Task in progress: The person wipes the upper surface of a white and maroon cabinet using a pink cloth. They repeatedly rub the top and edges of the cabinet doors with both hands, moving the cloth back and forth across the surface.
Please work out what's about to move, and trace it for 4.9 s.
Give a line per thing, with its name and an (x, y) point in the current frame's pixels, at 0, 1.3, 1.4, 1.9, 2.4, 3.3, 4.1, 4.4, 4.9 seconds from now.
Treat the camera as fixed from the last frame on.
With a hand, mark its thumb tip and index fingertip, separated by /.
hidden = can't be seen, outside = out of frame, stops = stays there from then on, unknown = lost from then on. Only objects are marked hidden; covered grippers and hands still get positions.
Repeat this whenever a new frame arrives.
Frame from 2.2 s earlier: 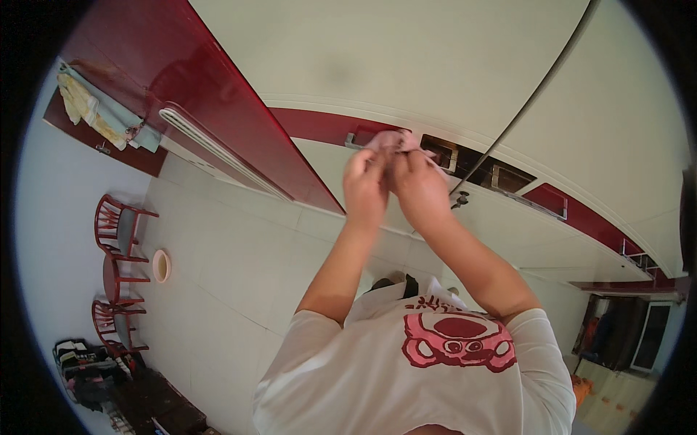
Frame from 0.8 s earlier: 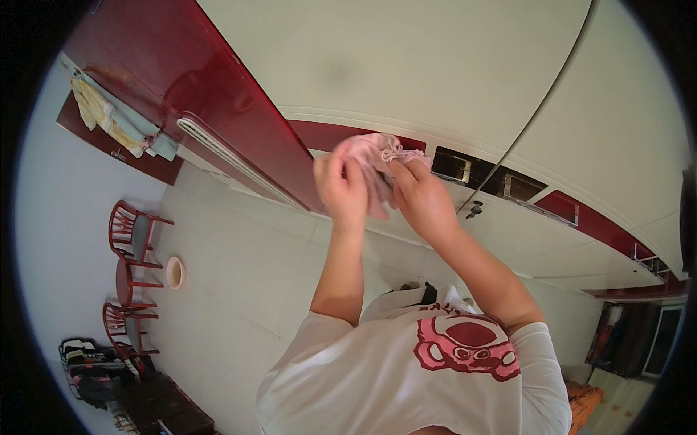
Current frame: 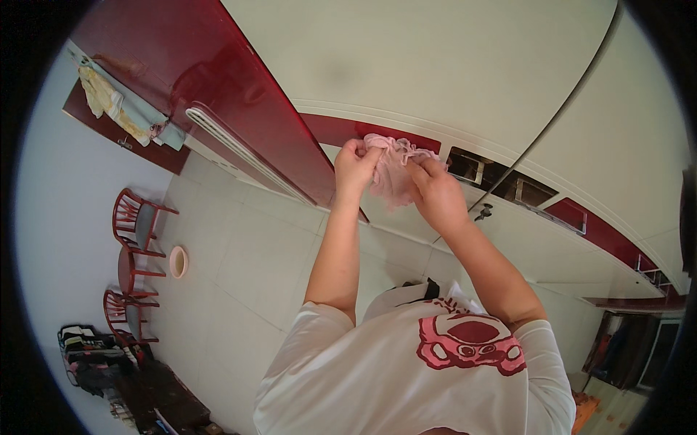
pink cloth: (392, 166) (412, 186) (415, 189) (486, 135) (486, 171) (549, 90) (553, 120) (552, 143) (584, 152)
left hand: (379, 146)/(372, 148) (386, 159)/(384, 151) (388, 160)/(385, 152) (444, 135)/(436, 108) (472, 172)/(480, 157) (539, 125)/(544, 73) (531, 146)/(548, 105) (537, 166)/(557, 127) (561, 171)/(585, 143)
right hand: (414, 185)/(409, 164) (440, 211)/(437, 200) (446, 210)/(443, 199) (517, 167)/(524, 151) (498, 184)/(502, 174) (557, 123)/(569, 104) (543, 146)/(551, 131) (551, 163)/(564, 142) (577, 172)/(595, 153)

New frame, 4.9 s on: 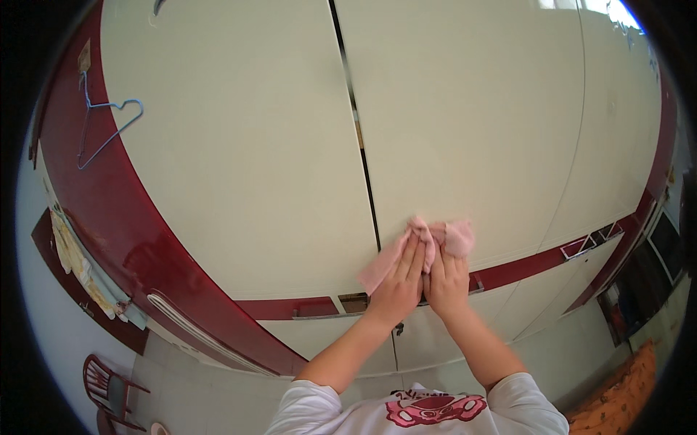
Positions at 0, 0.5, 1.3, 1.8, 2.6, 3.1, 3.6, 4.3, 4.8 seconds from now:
pink cloth: (427, 244) (439, 176) (527, 202) (369, 246) (545, 203) (473, 257) (415, 290) (521, 261) (441, 265)
left hand: (419, 267)/(420, 239) (441, 205)/(420, 168) (524, 226)/(532, 195) (386, 246)/(362, 233) (549, 225)/(551, 197) (473, 278)/(459, 253) (432, 304)/(420, 292) (525, 286)/(530, 255) (450, 284)/(430, 258)
right hand: (431, 260)/(435, 238) (439, 210)/(445, 174) (524, 216)/(540, 191) (350, 255)/(352, 231) (549, 224)/(556, 199) (467, 286)/(474, 257) (416, 323)/(411, 297) (519, 276)/(525, 255) (439, 302)/(449, 265)

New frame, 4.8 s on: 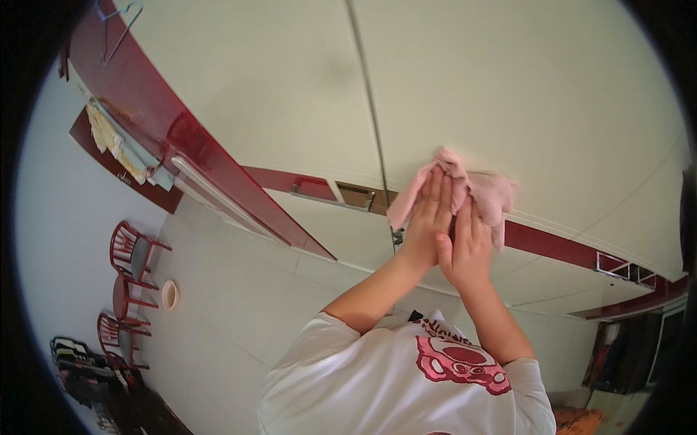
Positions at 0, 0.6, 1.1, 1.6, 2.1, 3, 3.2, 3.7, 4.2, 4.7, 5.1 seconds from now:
pink cloth: (457, 190) (321, 167) (325, 166) (480, 187) (579, 216) (639, 152) (630, 188) hidden (662, 194) hidden hidden
left hand: (461, 218)/(448, 176) (327, 172)/(304, 154) (346, 180)/(310, 151) (474, 215)/(466, 172) (564, 245)/(579, 207) (632, 174)/(632, 125) (625, 218)/(631, 173) unknown
right hand: (436, 232)/(467, 195) (307, 210)/(317, 172) (306, 207)/(320, 174) (450, 222)/(486, 194) (559, 244)/(587, 223) (625, 202)/(641, 165) (616, 217)/(634, 191) unknown

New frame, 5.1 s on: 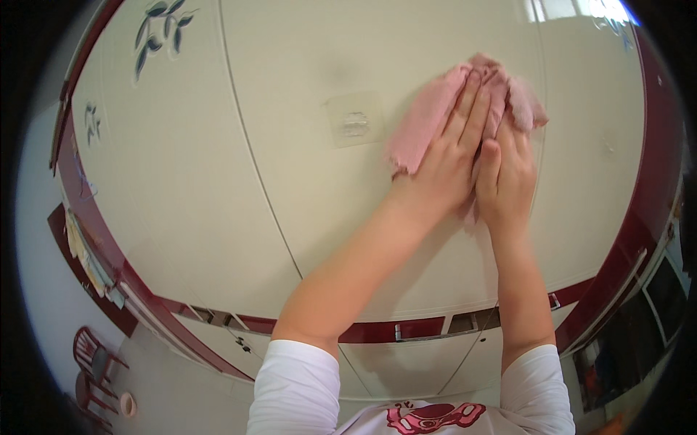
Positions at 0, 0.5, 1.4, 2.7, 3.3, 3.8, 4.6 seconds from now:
pink cloth: (468, 109) (293, 51) (492, 54) (293, 214) (419, 180) (514, 139) (453, 284)
left hand: (481, 142)/(482, 91) (300, 77)/(266, 37) (502, 80)/(508, 25) (306, 223)/(276, 202) (426, 205)/(409, 160) (515, 166)/(527, 115) (447, 301)/(459, 274)
right hand: (487, 136)/(498, 104) (266, 86)/(288, 60) (492, 88)/(520, 48) (287, 264)/(298, 231) (407, 224)/(434, 182) (509, 171)/(540, 138) (446, 310)/(468, 278)

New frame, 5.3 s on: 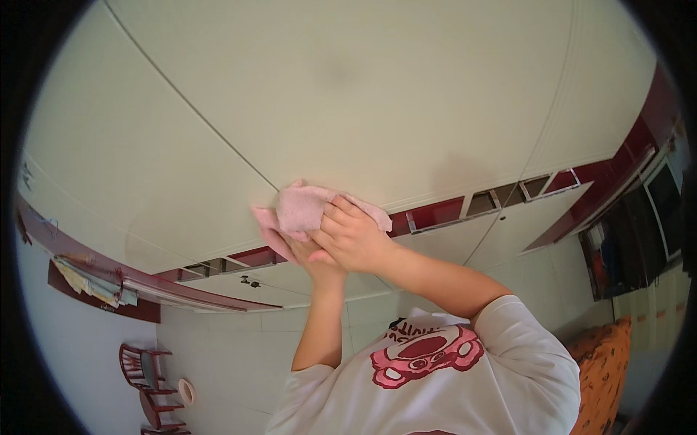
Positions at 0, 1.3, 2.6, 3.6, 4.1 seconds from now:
pink cloth: (310, 213) (429, 195) (356, 231) (428, 236) (464, 226)
left hand: (318, 211)/(275, 196) (435, 213)/(412, 188) (368, 238)/(334, 224) (436, 252)/(424, 232) (466, 248)/(469, 224)
right hand: (310, 260)/(310, 227) (427, 229)/(433, 192) (362, 264)/(360, 237) (434, 258)/(439, 244) (469, 246)/(477, 223)

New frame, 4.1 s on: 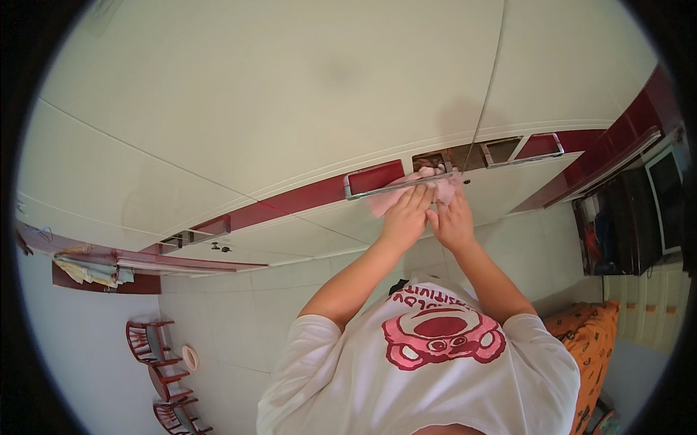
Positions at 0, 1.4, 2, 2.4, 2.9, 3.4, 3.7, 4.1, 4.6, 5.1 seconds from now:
pink cloth: (423, 188) (388, 188) (429, 176) (367, 192) (480, 165) (479, 162) (479, 171) (497, 150) (557, 146) (476, 158)
left hand: (426, 212)/(428, 186) (374, 219)/(380, 203) (382, 219)/(389, 204) (347, 218)/(350, 209) (356, 240)/(357, 236) (435, 206)/(445, 204) (458, 196)/(455, 182) (499, 177)/(488, 155) (553, 165)/(564, 148) (464, 186)/(465, 164)
right hand: (427, 210)/(437, 186) (385, 212)/(387, 183) (416, 194)/(409, 186) (371, 212)/(366, 205) (487, 152)/(490, 146) (468, 165)/(476, 154) (494, 188)/(495, 177) (499, 161)/(502, 151) (554, 146)/(561, 137) (474, 166)/(473, 156)

